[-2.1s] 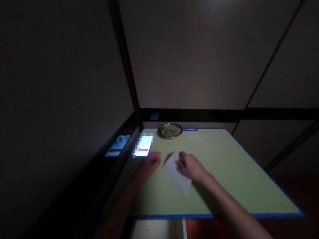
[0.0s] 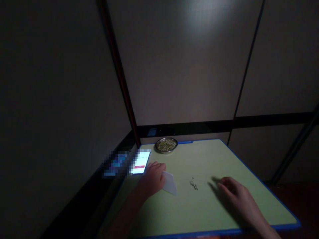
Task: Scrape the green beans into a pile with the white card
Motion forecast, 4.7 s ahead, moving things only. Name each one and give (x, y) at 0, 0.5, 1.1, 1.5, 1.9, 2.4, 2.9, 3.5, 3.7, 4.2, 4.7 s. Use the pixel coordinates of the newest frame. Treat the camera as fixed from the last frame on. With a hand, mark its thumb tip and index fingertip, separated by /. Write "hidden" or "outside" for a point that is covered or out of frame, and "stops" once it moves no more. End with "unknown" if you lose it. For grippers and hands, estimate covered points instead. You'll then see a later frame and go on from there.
white card: (169, 183) (172, 188) (165, 205) (164, 208) (163, 213) (163, 212) (161, 212) (159, 211) (163, 207) (187, 196) (195, 167)
left hand: (160, 176)/(163, 175) (164, 181)/(168, 180) (159, 191)/(161, 192) (156, 194)/(158, 196) (154, 199)/(156, 200) (155, 198)/(156, 199) unknown
right hand: (220, 186)/(219, 184) (232, 192)/(230, 189) (233, 194)/(232, 191) (233, 193)/(232, 190) (233, 193)/(232, 190) (233, 193)/(233, 190) (233, 193)/(233, 190) (234, 193)/(233, 190) (230, 190)/(228, 188) (196, 189)/(195, 192) (201, 163)/(200, 166)

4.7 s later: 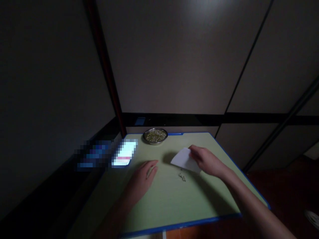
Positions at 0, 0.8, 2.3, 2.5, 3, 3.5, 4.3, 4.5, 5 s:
white card: (185, 161) (192, 164) (209, 165) (203, 165) (185, 156) (171, 160) (154, 176) (151, 186) (142, 207)
left hand: (157, 169)/(159, 165) (148, 169)/(150, 167) (147, 170)/(150, 167) (147, 170)/(150, 167) (146, 171)/(150, 168) (145, 171)/(149, 168) (121, 180)/(121, 179) (115, 181)/(115, 181) (110, 182)/(111, 181)
right hand: (191, 156)/(190, 159) (190, 151)/(196, 153) (212, 151)/(212, 152) (207, 155)/(208, 155) (190, 147)/(191, 148) (173, 148)/(177, 150) (153, 163)/(158, 161) (147, 172)/(153, 169) (133, 194)/(140, 185)

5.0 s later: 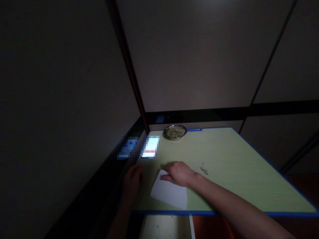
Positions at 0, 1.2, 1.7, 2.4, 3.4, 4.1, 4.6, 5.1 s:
white card: (168, 191) (167, 200) (163, 207) (207, 154) (204, 163) (207, 164) (220, 158) (208, 154)
right hand: (161, 179)/(165, 173) (155, 191)/(161, 183) (158, 200)/(165, 192) (206, 142)/(208, 146) (201, 150)/(202, 151) (203, 151)/(204, 151) (217, 144)/(217, 145) (209, 145)/(208, 145)

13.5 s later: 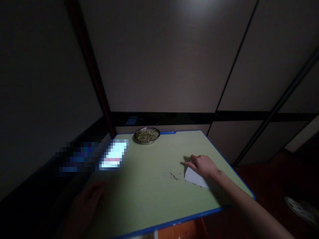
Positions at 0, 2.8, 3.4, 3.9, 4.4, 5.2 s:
white card: (196, 177) (185, 206) (198, 172) (198, 177) (193, 179) (179, 181)
small cluster of green beans: (175, 177) (175, 177) (175, 177) (175, 177) (175, 177) (167, 180)
right hand: (187, 163)/(193, 164) (168, 192)/(175, 185) (196, 153)/(197, 157) (195, 158)/(197, 161) (191, 160)/(193, 161) (178, 160)/(180, 160)

